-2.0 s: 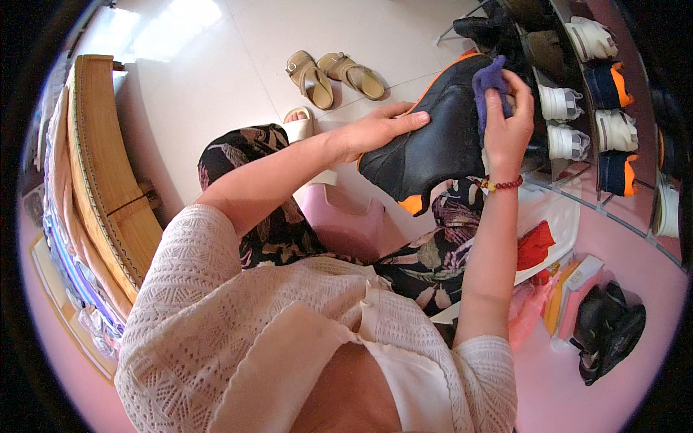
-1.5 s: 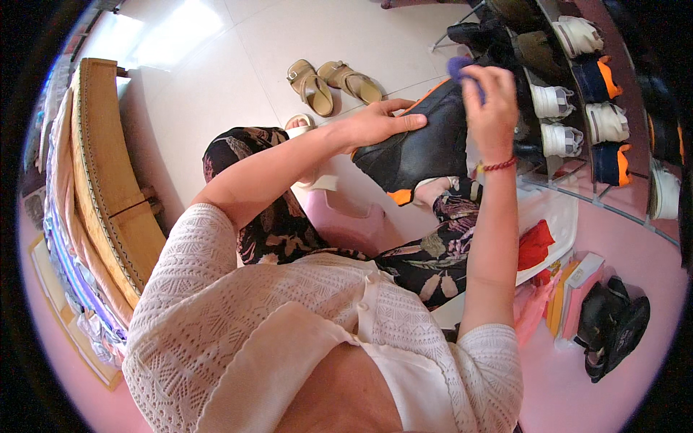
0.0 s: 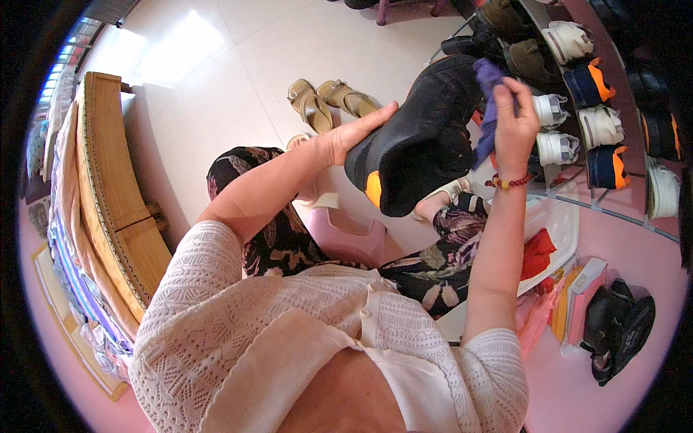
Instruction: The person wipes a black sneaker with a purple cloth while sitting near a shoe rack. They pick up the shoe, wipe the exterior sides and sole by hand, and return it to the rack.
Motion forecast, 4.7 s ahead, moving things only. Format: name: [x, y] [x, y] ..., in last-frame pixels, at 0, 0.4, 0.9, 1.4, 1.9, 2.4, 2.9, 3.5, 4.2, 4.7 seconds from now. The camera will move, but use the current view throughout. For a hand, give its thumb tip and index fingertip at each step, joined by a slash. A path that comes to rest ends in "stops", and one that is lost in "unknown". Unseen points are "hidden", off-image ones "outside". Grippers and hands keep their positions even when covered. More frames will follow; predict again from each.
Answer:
black sneaker with orange heel tab: [420, 135] [411, 162] [398, 195] [395, 217] [403, 196] [392, 197] [400, 192] [399, 177] [386, 163] [410, 189]
purple cloth: [487, 100] [462, 136] [435, 173] [399, 183] [422, 126] [403, 144] [452, 133] [454, 132] [445, 151] [468, 126]
left hand: [394, 104]/[415, 133] [390, 134]/[409, 157] [367, 177]/[393, 195] [384, 195]/[399, 209] [378, 175]/[408, 191] [360, 172]/[404, 191] [368, 170]/[418, 184] [368, 158]/[417, 172] [351, 149]/[403, 154] [377, 166]/[417, 180]
right hand: [494, 87]/[494, 82] [473, 116]/[468, 110] [444, 160]/[443, 154] [411, 184]/[412, 179] [453, 147]/[452, 137] [435, 174]/[433, 152] [456, 148]/[455, 137] [453, 146]/[456, 135] [440, 155]/[432, 141] [482, 128]/[472, 121]

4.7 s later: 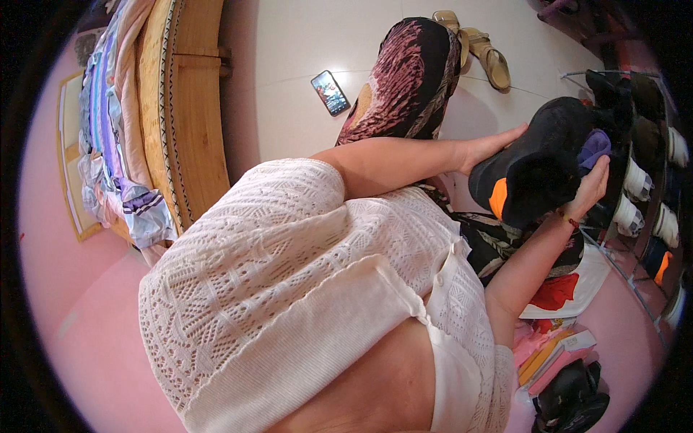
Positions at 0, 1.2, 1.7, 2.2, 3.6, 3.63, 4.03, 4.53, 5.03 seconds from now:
black sneaker with orange heel tab: [536, 160] [510, 112] [516, 142] [509, 110] [514, 118] [513, 118] [513, 136] [514, 135] [514, 124]
purple cloth: [593, 147] [549, 161] [599, 150] [554, 165] [560, 184] [560, 181] [553, 155] [552, 142] [561, 142]
left hand: [524, 122]/[541, 158] [498, 90]/[530, 122] [510, 149]/[521, 170] [507, 104]/[527, 133] [509, 107]/[527, 137] [510, 108]/[527, 138] [510, 118]/[526, 160] [513, 123]/[529, 155] [513, 110]/[530, 139]
right hand: [605, 156]/[596, 146] [565, 149]/[560, 139] [597, 148]/[600, 147] [579, 160]/[569, 144] [591, 189]/[583, 164] [593, 190]/[585, 165] [583, 172]/[578, 142] [550, 151]/[555, 142] [554, 163]/[561, 152]

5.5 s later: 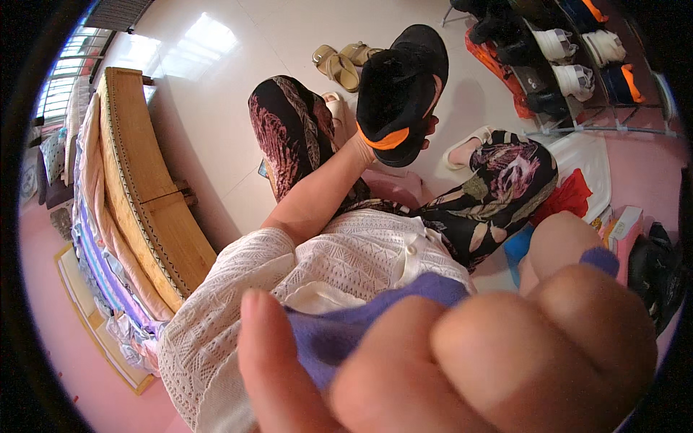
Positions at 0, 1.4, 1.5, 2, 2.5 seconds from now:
black sneaker with orange heel tab: [400, 94] [420, 109] [406, 85] outside outside
purple cloth: [363, 319] [476, 60] [471, 84] [487, 76] outside
left hand: [396, 93]/[424, 100] [415, 101]/[447, 116] [398, 72]/[440, 85] outside/[465, 3] outside
right hand: [366, 306]/[322, 283] [491, 54]/[497, 52] [492, 61]/[495, 58] [460, 42]/[477, 24] outside

